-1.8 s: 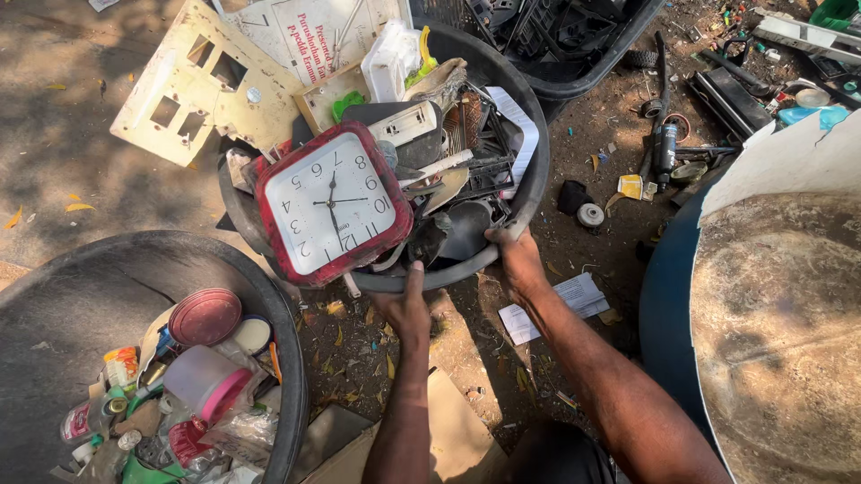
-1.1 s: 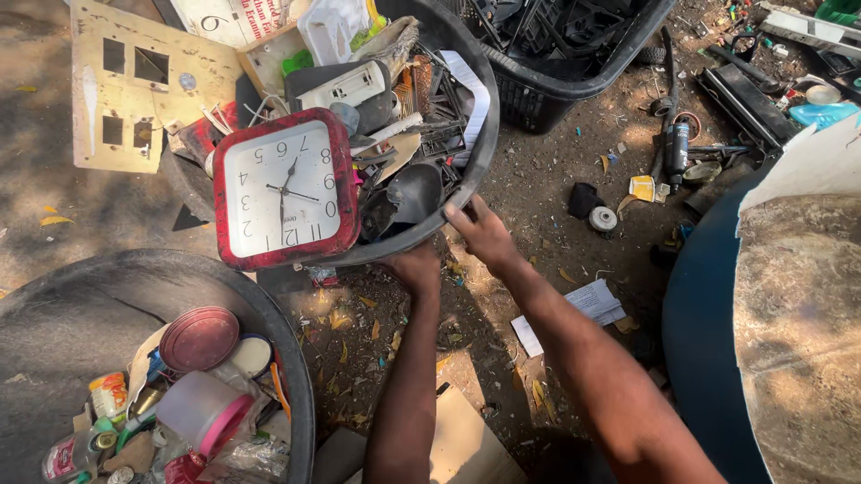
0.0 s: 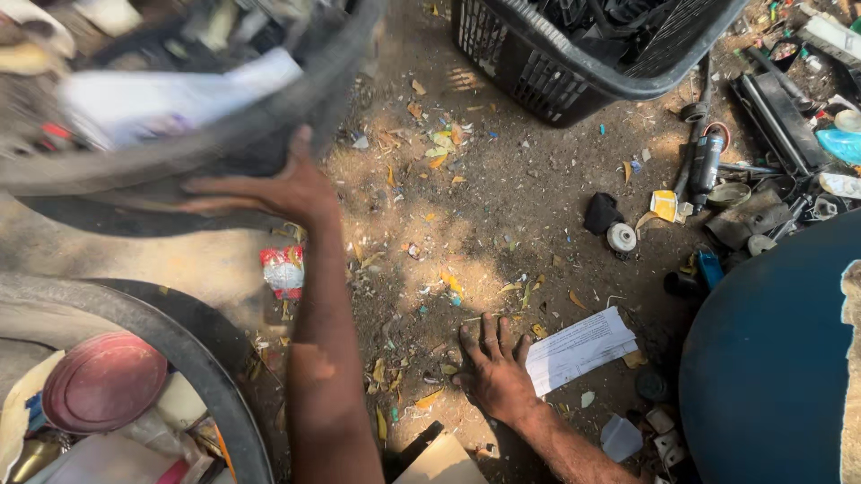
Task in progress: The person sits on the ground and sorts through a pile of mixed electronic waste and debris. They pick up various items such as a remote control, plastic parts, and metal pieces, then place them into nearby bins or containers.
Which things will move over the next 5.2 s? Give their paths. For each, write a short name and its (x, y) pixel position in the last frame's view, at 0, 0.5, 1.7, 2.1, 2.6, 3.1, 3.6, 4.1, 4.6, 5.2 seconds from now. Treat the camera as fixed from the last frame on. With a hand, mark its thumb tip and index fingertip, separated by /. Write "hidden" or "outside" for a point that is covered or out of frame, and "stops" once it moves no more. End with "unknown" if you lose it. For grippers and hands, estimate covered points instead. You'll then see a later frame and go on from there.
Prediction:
black basin of scrap with red clock: (161, 87) (104, 77) outside outside outside outside hidden hidden hidden hidden
blue and white cut barrel tub: (787, 356) (787, 356) outside outside (597, 289) (405, 210) (446, 195) stops
orange and black indicator lamp: hidden hidden hidden hidden hidden (675, 395) (675, 395) (703, 408) outside (557, 348)
dark round metal piece: hidden hidden hidden hidden hidden hidden (765, 366) (765, 366) (765, 366) (692, 388)
left hand: (305, 126)/(185, 190) (121, 153)/(111, 174) (736, 346)/(680, 287) (583, 395)/(583, 370) outside/(371, 446) (306, 342)/(230, 320) outside (596, 429)/(589, 411) (612, 444)/(610, 435) (623, 442)/(613, 428)
right hand: (458, 380)/(467, 327) (460, 384)/(472, 332) (473, 404)/(475, 375) outside outside/(674, 469) (575, 447)/(585, 385) outside (661, 420)/(678, 393) (741, 457)/(736, 427) (676, 410)/(704, 387)

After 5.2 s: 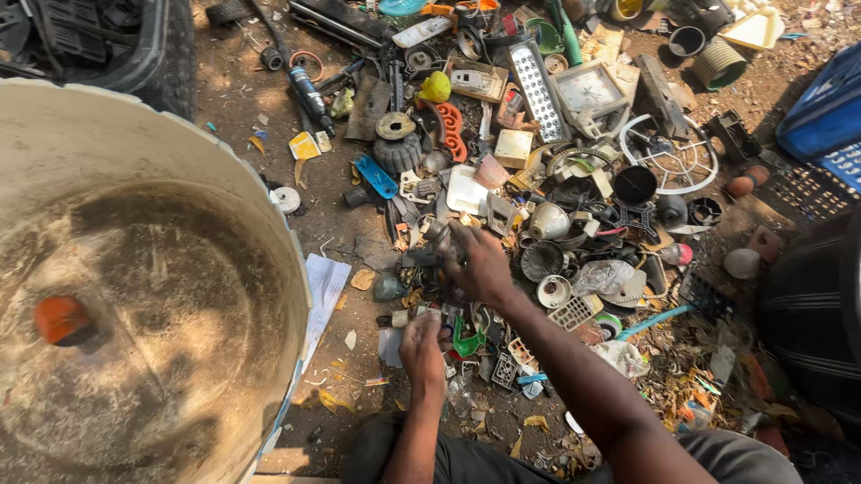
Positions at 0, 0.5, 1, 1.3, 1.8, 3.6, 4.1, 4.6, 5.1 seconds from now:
black ribbed round housing: (397, 151) (397, 151) (397, 151) (395, 151) (514, 321) hidden hidden hidden hidden
dark round metal piece: (444, 239) (431, 321) (422, 321) (417, 317) (500, 336) hidden hidden hidden hidden
beige remote control shell: (572, 313) (572, 313) (572, 313) (572, 313) (572, 313) (572, 313) (574, 314) (540, 310) (497, 320)
left hand: (435, 319)/(432, 314) (447, 317)/(429, 299) (435, 321)/(402, 309) (433, 317)/(406, 304) (529, 345)/(491, 309) (500, 336)/(488, 316) (496, 353)/(485, 335) (535, 352)/(520, 327) (488, 334)/(489, 336)
right hand: (444, 265)/(452, 230) (537, 270)/(545, 266) (422, 215)/(424, 191) (403, 163)/(406, 139) (539, 341)/(522, 325) unknown

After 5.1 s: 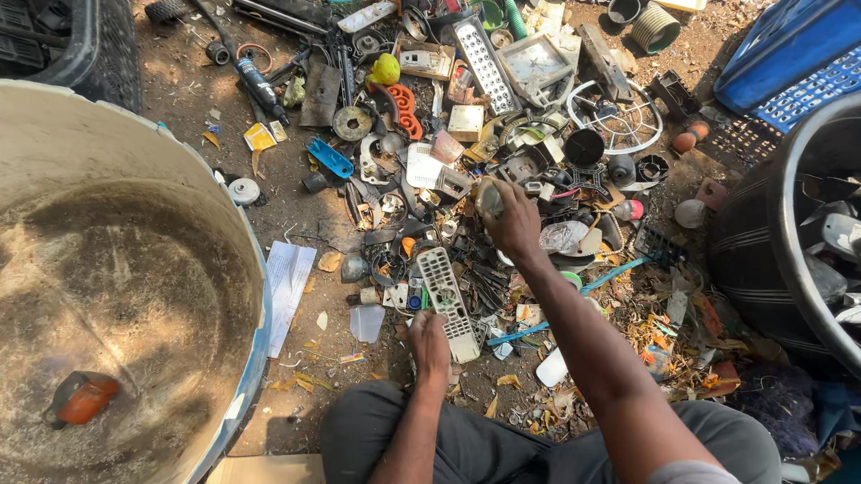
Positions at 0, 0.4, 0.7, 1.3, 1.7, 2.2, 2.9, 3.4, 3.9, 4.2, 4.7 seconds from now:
beige remote control shell: (447, 302) (405, 277) (404, 275) (48, 215) (109, 426) stops
silver reflector cone: (490, 198) (444, 323) (443, 317) (257, 267) (209, 336) stops
white round plastic fitting: (516, 256) (516, 256) (515, 244) (163, 232) (158, 439) stops
grey-blue round cap: (354, 269) (354, 269) (354, 269) (348, 266) (343, 263) (349, 266) outside stops
green plastic bracket: (429, 299) (429, 299) (429, 299) (429, 299) (429, 299) (429, 299) (429, 299) (505, 296) (501, 307) (465, 305) (377, 328)
white square socket plate: (396, 296) (396, 296) (396, 296) (396, 296) (396, 296) (396, 296) hidden hidden (400, 263) (413, 336) (386, 305)
left hand: (441, 317)/(444, 319) (424, 304)/(421, 301) (421, 301)/(420, 297) (229, 352)/(269, 282) (377, 278)/(348, 247) (354, 275)/(336, 252) (382, 266)/(380, 263) (397, 276)/(382, 265) (401, 263)/(384, 252) (399, 319)/(414, 317) (352, 316)/(373, 308)
right hand: (487, 216)/(500, 185) (470, 318)/(462, 293) (505, 257)/(508, 257) (357, 254)/(358, 196) (472, 381)/(469, 358) (473, 364)/(469, 348) (440, 329)/(435, 312) (511, 307)/(500, 292) (497, 324)/(501, 294) (463, 320)/(466, 296) (468, 316)/(469, 292)

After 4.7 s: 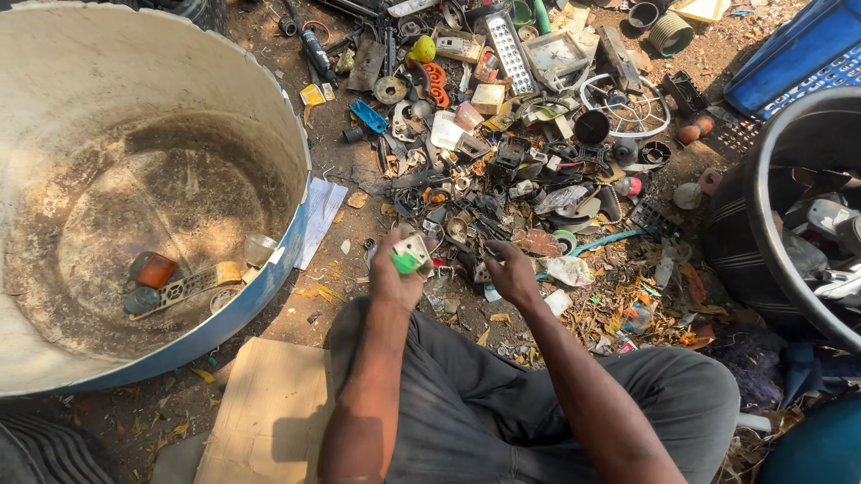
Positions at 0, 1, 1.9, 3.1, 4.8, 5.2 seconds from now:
green plastic bracket: (404, 262) (182, 325) (182, 325) (182, 325) hidden hidden
white square socket plate: (413, 249) (63, 262) stops
brown square socket plate: (468, 262) (475, 268) (240, 176) (49, 293) stops
bent beige strip: (414, 240) (414, 240) (414, 240) hidden hidden (489, 346)
left hand: (385, 233)/(404, 232) (442, 259)/(433, 251) (276, 258)/(299, 222) (416, 234)/(418, 236) outside (461, 292)/(464, 290)
right hand: (485, 262)/(488, 244) (492, 289)/(501, 280) (371, 192)/(366, 163) (445, 258)/(449, 247) (503, 272)/(501, 276) (550, 282)/(550, 291)

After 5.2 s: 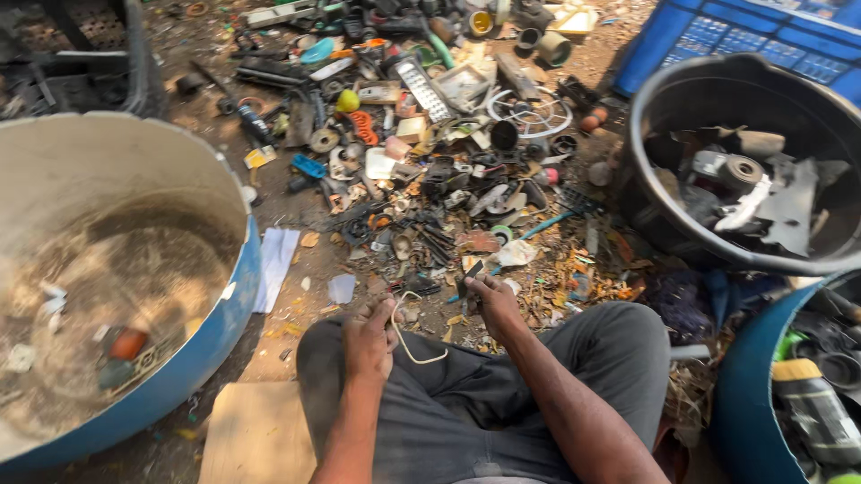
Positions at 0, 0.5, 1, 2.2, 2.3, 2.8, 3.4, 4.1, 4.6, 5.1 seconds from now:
bent beige strip: (410, 343) (448, 273) (819, 85) hidden hidden hidden hidden hidden hidden hidden
black curved plastic shard: (470, 277) (418, 314) hidden (402, 304) (321, 277) (194, 288) outside stops
small red cap: (380, 298) (380, 298) (380, 298) (380, 298) (380, 298) (380, 298) (380, 298) (391, 296) (399, 295) hidden
left hand: (383, 303)/(386, 301) (415, 288)/(417, 285) (433, 295)/(435, 299) (378, 275)/(393, 282) (270, 276)/(300, 263) (373, 285)/(373, 288) (361, 280)/(354, 278) (384, 284)/(379, 285) (394, 273)/(400, 277) (420, 280)/(420, 274)
right hand: (472, 280)/(474, 287) (456, 319)/(457, 315) (799, 154)/(790, 165) (453, 247)/(456, 243) (449, 254)/(452, 250) (415, 304)/(410, 295) (438, 289)/(449, 289) (466, 269)/(464, 264) (444, 273)/(445, 262) (445, 259)/(453, 270)

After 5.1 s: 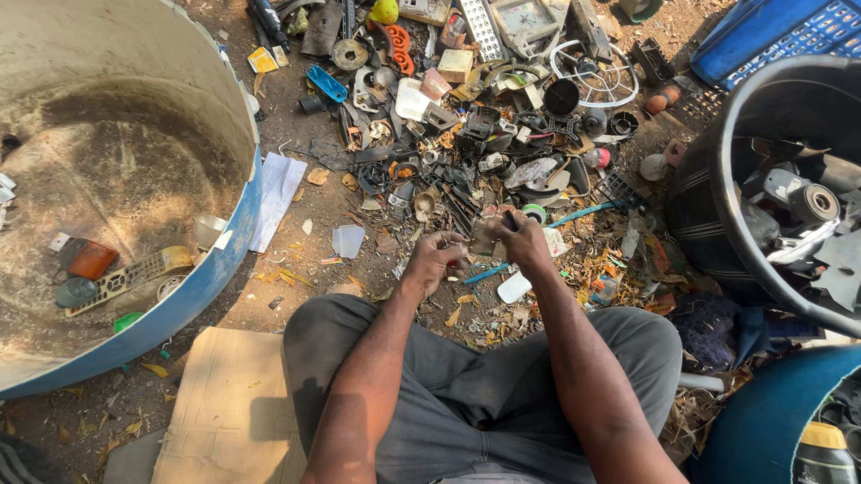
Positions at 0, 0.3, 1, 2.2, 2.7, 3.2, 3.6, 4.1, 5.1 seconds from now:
dirty white piece with green end: (455, 250) (471, 253) (347, 185) (153, 179) stops
white rectangular plastic piece: (514, 286) (514, 286) (507, 264) (55, 199) stops
translucent plastic cup piece: (347, 241) (347, 241) (347, 241) (394, 243) (402, 277) stops
left hand: (463, 247)/(462, 238) (477, 260)/(472, 254) (324, 196)/(326, 194) (390, 250)/(390, 239) (413, 224)/(406, 223) (421, 230)/(412, 225) (458, 239)/(464, 252) outside (385, 184)/(378, 189)
right hand: (493, 227)/(498, 241) (496, 237)/(503, 253) (508, 251)/(517, 248) (434, 220)/(436, 200) (477, 226)/(475, 219) (542, 251)/(535, 236) (515, 264)/(517, 237) (485, 267)/(492, 241) (474, 277)/(476, 257)

